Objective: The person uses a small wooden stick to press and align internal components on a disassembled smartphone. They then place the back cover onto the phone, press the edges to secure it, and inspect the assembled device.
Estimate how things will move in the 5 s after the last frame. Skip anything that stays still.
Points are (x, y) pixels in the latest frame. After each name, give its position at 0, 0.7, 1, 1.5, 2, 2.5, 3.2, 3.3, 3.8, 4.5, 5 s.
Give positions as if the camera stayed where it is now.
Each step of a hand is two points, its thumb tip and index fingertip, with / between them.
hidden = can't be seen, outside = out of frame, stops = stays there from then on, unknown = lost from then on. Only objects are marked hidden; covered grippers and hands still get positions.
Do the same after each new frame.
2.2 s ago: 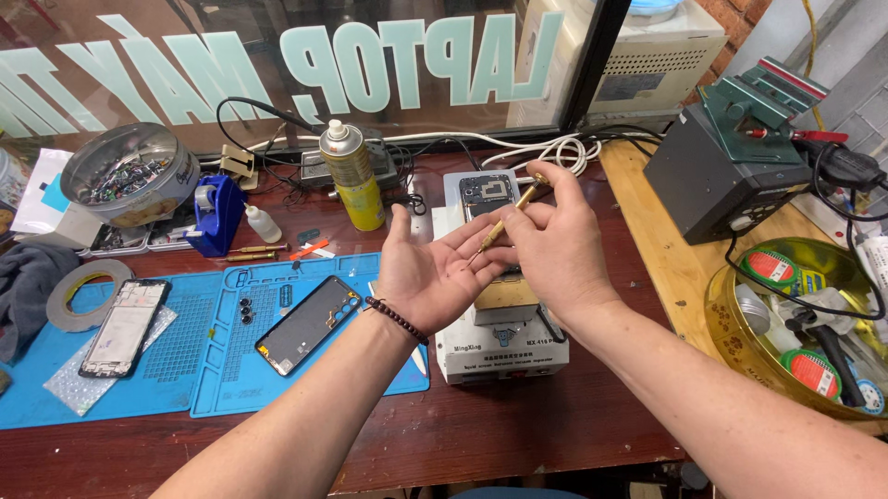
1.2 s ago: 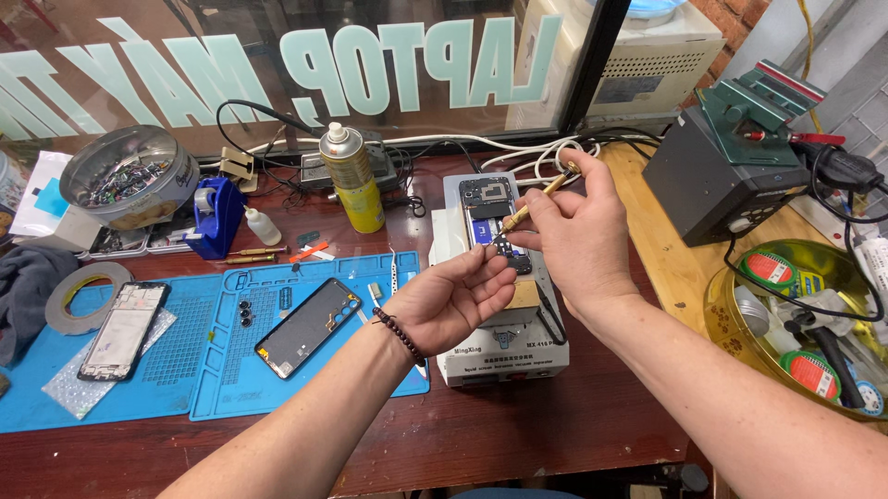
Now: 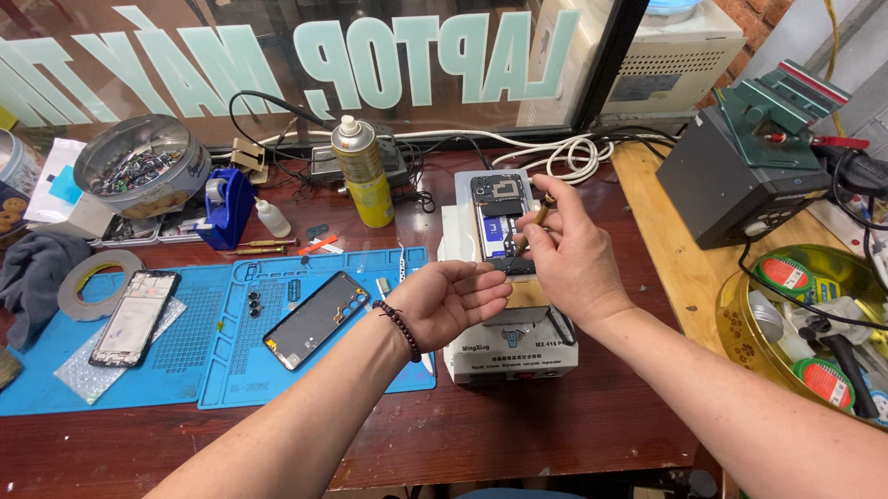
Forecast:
gold precision screwdriver: (534, 225) (533, 227) (532, 228) (520, 225) (515, 232) hidden hidden hidden hidden (485, 234) (526, 210)
left hand: (470, 265)/(493, 270) (472, 263)/(493, 270) (467, 263)/(486, 267) (457, 266)/(472, 268) (452, 259)/(467, 262) (403, 224)/(436, 233) (362, 194)/(458, 201) (368, 196)/(462, 204) (371, 204)/(464, 214) (385, 202)/(486, 217) (458, 237)/(478, 234)
right hand: (529, 226)/(534, 180) (529, 230)/(533, 181) (525, 231)/(527, 182) (515, 224)/(509, 205) (514, 238)/(517, 229) (504, 239)/(505, 223) (499, 236)/(506, 218) (504, 236)/(502, 210) (514, 237)/(496, 206) (481, 228)/(482, 201) (525, 199)/(530, 176)

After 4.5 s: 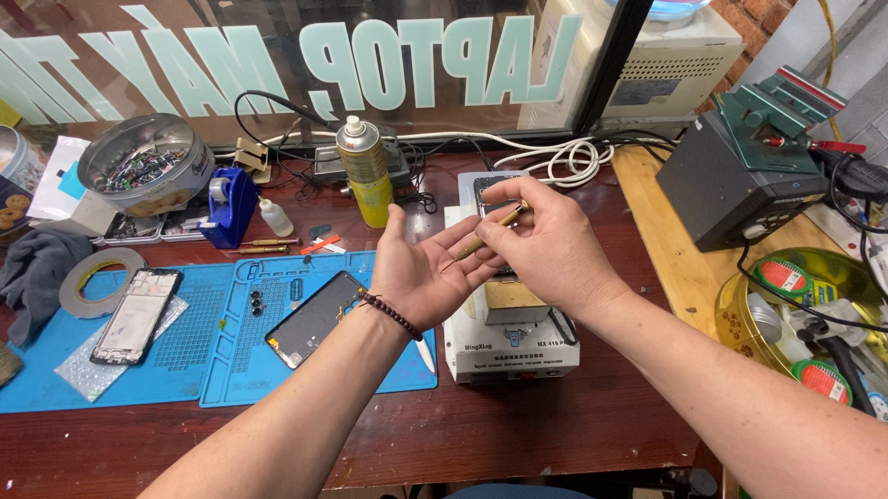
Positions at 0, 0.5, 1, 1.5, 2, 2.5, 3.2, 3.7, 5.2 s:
gold precision screwdriver: (487, 234) (528, 210) (530, 204) (533, 220) (517, 225) (507, 234) hidden hidden hidden
left hand: (387, 202)/(487, 218) (460, 238)/(480, 235) (461, 230)/(473, 239) (474, 251)/(482, 262) (473, 273)/(490, 265) (466, 276)/(491, 270) (489, 279)/(488, 272) (491, 281)/(484, 278) (490, 281)/(480, 278)
right hand: (483, 228)/(485, 202) (527, 200)/(532, 177) (530, 196)/(536, 170) (528, 210)/(529, 190) (515, 226)/(505, 203) (505, 238)/(495, 220) (494, 241)/(493, 239) (490, 242)/(485, 238) (492, 245)/(477, 228)

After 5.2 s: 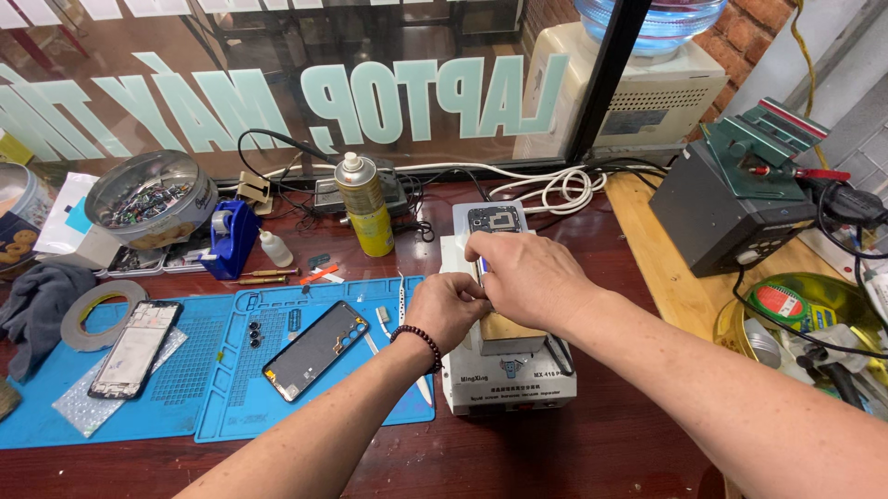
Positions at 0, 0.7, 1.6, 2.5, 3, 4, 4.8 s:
gold precision screwdriver: hidden (592, 255) (551, 278) (553, 277) (597, 280) (593, 265) (541, 249)
opened smartphone with blue battery: (497, 233) (497, 233) (497, 233) (497, 233) (497, 233) (506, 253) (501, 257)
left hand: (488, 307)/(478, 305) (474, 299)/(484, 284) (480, 328)/(483, 289) (492, 317)/(486, 293) (482, 290)/(465, 265) (514, 284)/(492, 259) (518, 288)/(482, 236)
right hand: (489, 273)/(474, 256) (598, 242)/(614, 214) (521, 294)/(534, 264) (523, 295)/(533, 267) (553, 294)/(563, 279) (529, 230)/(533, 236) (495, 230)/(495, 221)

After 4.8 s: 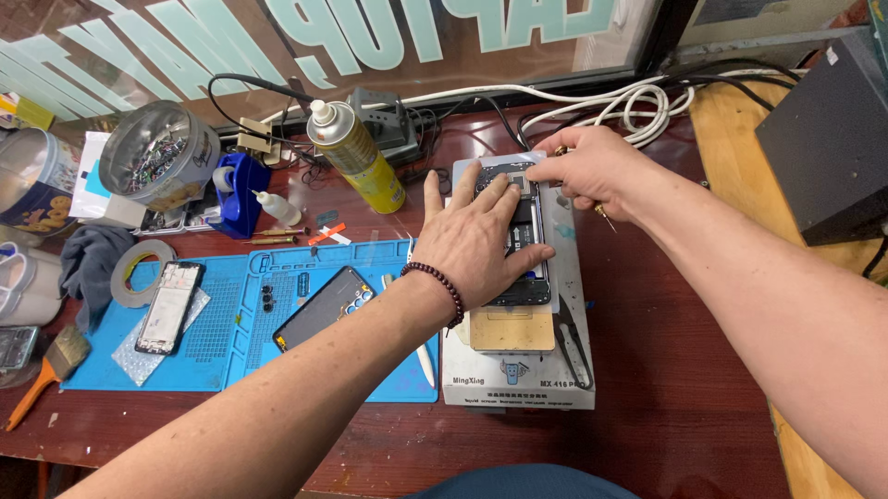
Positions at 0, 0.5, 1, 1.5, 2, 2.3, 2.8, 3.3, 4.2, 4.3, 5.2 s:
gold precision screwdriver: (590, 198) (592, 221) (604, 157) (493, 220) (564, 212) (639, 187) (636, 223) (658, 254) (431, 286) (442, 286) (389, 313)
opened smartphone with blue battery: (516, 233) (505, 248) (516, 267) (516, 267) (516, 267) (516, 267) (519, 272) (494, 257) (488, 263) stops
black phone back cover: (325, 312) (325, 312) (325, 312) (325, 312) (358, 299) (332, 309) (332, 309) (339, 307) (352, 305) (353, 308) (445, 168)
left hand: (549, 256)/(511, 187) (488, 239)/(463, 219) (500, 232)/(468, 192) (483, 268)/(488, 266) (378, 315)/(357, 287) (471, 264)/(472, 274) (543, 298)/(521, 290) (495, 240)/(496, 226) (377, 326)/(349, 290) (381, 332)/(352, 295) (458, 172)/(461, 157)
right hand: (532, 175)/(534, 161) (546, 199)/(546, 189) (571, 141)/(593, 124) (522, 151)/(511, 156) (573, 165)/(547, 186) (615, 185)/(628, 203) (607, 221)/(607, 225) (635, 221)/(642, 239) (424, 300)/(435, 285) (444, 302)/(454, 288) (619, 177)/(619, 162)

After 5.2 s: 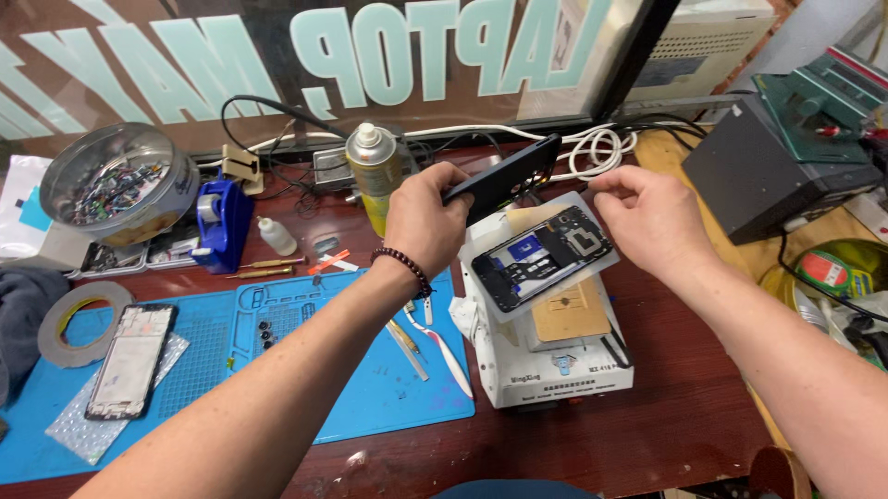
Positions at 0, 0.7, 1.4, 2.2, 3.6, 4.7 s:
black phone back cover: (497, 180) (560, 209) (540, 210) (541, 194) stops
left hand: (467, 195)/(468, 183) (498, 231)/(505, 218) (490, 229)/(491, 223) (514, 225)/(498, 198) (516, 235)/(500, 207) (503, 221)/(501, 206)
right hand: (598, 197)/(593, 186) (576, 238)/(553, 225) (579, 246)/(540, 235) (572, 247)/(533, 233) (570, 245)/(548, 231) (553, 248)/(552, 253)

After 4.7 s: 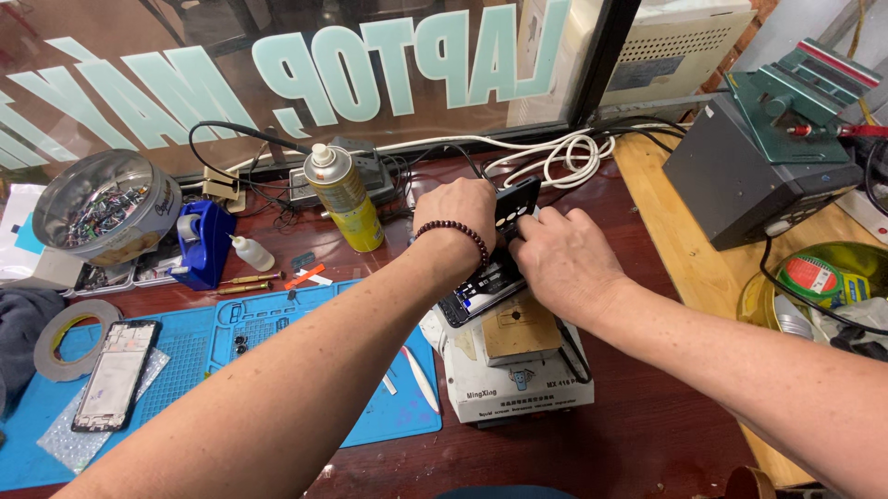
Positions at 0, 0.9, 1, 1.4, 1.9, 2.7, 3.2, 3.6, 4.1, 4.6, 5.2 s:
black phone back cover: (508, 207) (509, 207) (508, 206) (508, 206) (507, 204) (506, 205) (468, 213) (468, 217) (484, 215) (493, 210) (501, 207)
left hand: (481, 230)/(480, 215) (498, 246)/(483, 215) (499, 246)/(484, 214) (500, 247)/(483, 212) (502, 249)/(482, 213) (496, 245)/(480, 214) (444, 227)/(453, 208) (441, 219)/(452, 204) (465, 206)/(457, 191) (262, 330)/(248, 346) (261, 335)/(248, 345)
right hand: (529, 256)/(529, 262) (525, 230)/(529, 234) (531, 227)/(533, 233) (525, 240)/(532, 234) (523, 243)/(531, 238) (524, 242)/(534, 236) (528, 239)/(537, 233) (527, 242)/(540, 238) (538, 197)/(526, 180) (548, 192)/(539, 177) (555, 188)/(545, 174)

